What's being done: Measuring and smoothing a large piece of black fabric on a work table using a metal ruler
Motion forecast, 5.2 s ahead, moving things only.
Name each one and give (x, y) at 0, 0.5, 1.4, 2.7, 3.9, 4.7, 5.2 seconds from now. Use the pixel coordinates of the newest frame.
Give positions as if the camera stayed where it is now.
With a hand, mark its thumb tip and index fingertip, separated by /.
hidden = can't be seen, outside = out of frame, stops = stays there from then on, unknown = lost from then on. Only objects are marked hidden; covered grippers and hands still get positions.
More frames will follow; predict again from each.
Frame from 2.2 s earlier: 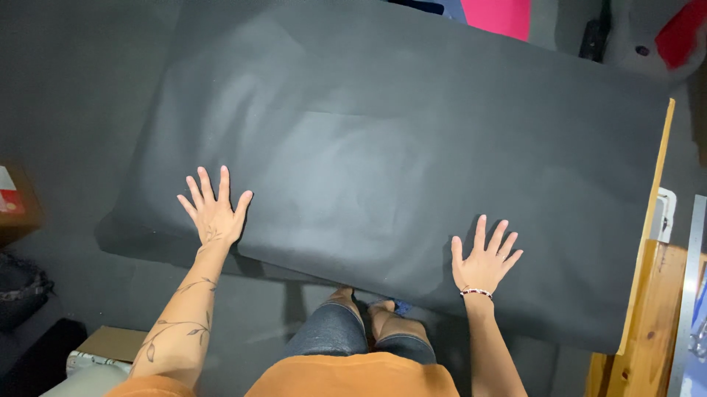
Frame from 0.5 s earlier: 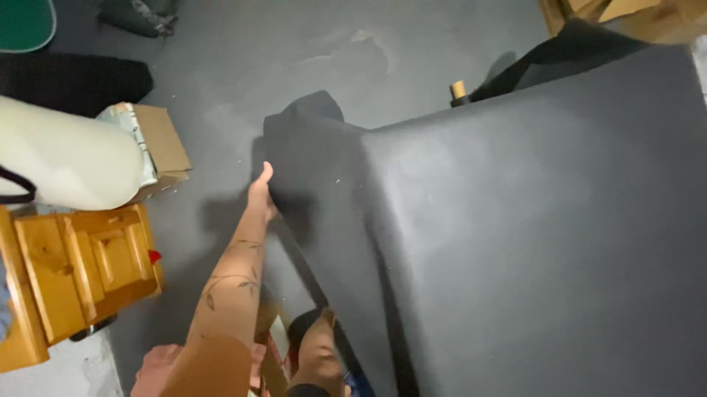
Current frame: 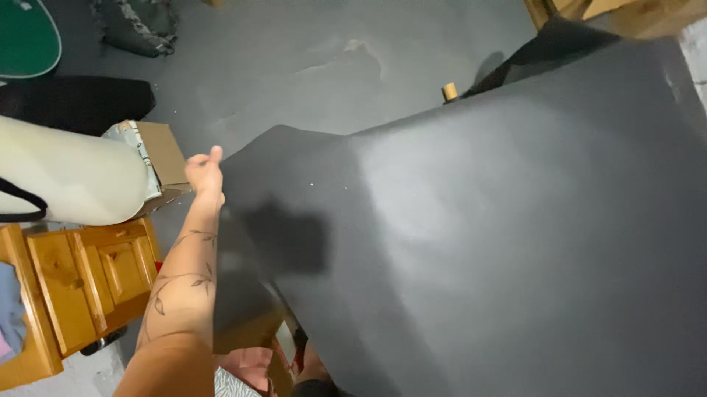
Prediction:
large black fabric sheet: (508, 232) (601, 318) outside (629, 359) (561, 294) stops
left hand: (216, 150)/(213, 161) (565, 305)/(577, 266) outside outside outside outside outside

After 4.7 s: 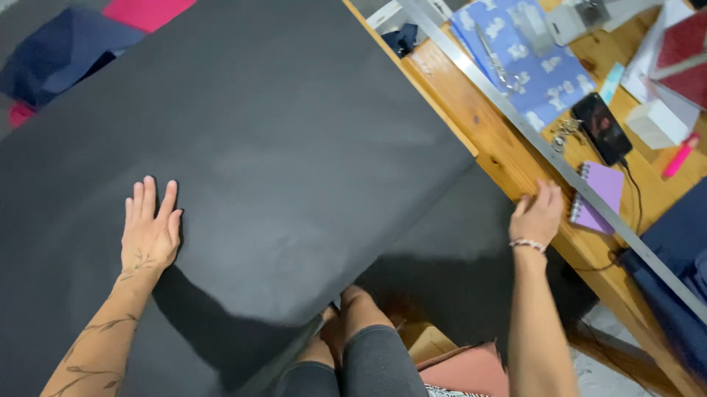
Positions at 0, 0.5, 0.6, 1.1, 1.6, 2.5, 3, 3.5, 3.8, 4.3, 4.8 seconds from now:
long metal ruler: (552, 158) (541, 151) (542, 151) (476, 70) (307, 187) (301, 170) (303, 167) (309, 170) (305, 168) (305, 161) (309, 162)
left hand: (177, 211)/(172, 183) (199, 215)/(177, 179) (198, 215)/(177, 179) (206, 218)/(180, 183) (198, 214)/(164, 179) (206, 144)/(167, 119) (203, 142)/(165, 118) (209, 146)/(175, 118) (207, 147)/(173, 119) (203, 144)/(162, 118) (204, 143)/(169, 117)
right hand: (526, 196)/(539, 181) (557, 176)/(560, 147) (559, 176)/(559, 147) (516, 170)/(518, 206) (330, 275)/(311, 241) unknown

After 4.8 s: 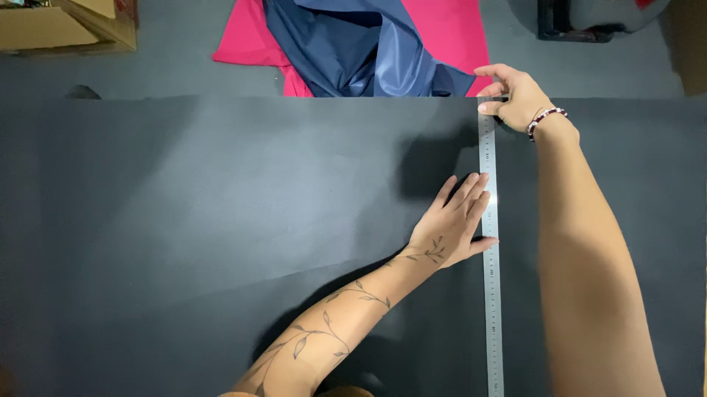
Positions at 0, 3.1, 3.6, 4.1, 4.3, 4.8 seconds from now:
large black fabric sheet: (331, 254) (355, 300) (355, 302) (361, 275) (329, 217) (329, 217)
long metal ruler: (492, 262) (443, 358) (451, 369) (446, 320) (456, 312) (472, 322)
right hand: (485, 110)/(475, 75) outside outside outside outside outside

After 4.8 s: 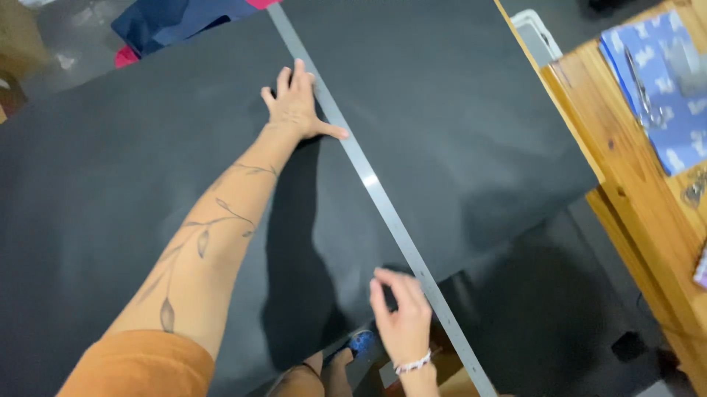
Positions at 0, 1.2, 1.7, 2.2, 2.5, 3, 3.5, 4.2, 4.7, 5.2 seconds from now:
long metal ruler: (370, 182) (370, 187) (345, 132) stops
left hand: (348, 141)/(312, 80) (349, 141)/(310, 75) (353, 132)/(315, 72) (350, 140)/(314, 77) (344, 143)/(311, 73) (345, 142)/(312, 71) (344, 137)/(313, 75) (136, 324)/(78, 330) (115, 373)/(64, 374) (120, 388)/(72, 382)
right hand: (375, 286)/(374, 275) (384, 235)/(409, 208) (396, 110)/(423, 88) outside outside outside outside outside (424, 193)/(436, 164) (443, 220)/(465, 190)

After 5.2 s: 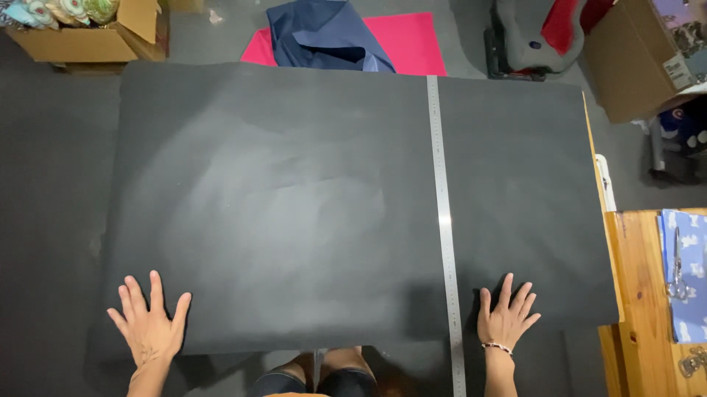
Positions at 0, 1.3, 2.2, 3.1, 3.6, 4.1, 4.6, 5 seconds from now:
large black fabric sheet: (331, 210) (331, 210) (331, 210) (400, 193) (405, 187) stops
long metal ruler: (445, 226) (445, 226) (445, 226) (445, 226) (445, 226) (446, 188) stops
left hand: (186, 299)/(153, 276) (184, 301)/(153, 277) (240, 260)/(208, 237) (449, 177)/(446, 143) (453, 173)/(451, 140) (451, 175)/(450, 141) stops
right hand: (484, 291)/(510, 276) (486, 297)/(513, 282) (486, 301)/(513, 286) (575, 182)/(593, 182) (583, 175)/(589, 187) (581, 185)/(587, 188) (578, 189)/(586, 190) (577, 192)/(585, 193)

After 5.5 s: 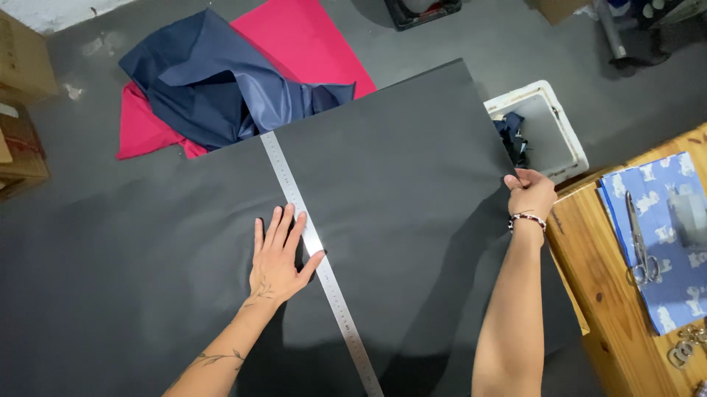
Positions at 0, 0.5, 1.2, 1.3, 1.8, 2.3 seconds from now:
right hand: (507, 178)/(515, 174) (510, 176)/(516, 172) (425, 171)/(455, 147) (425, 171)/(458, 147) (427, 171)/(464, 149) (428, 177)/(464, 149)

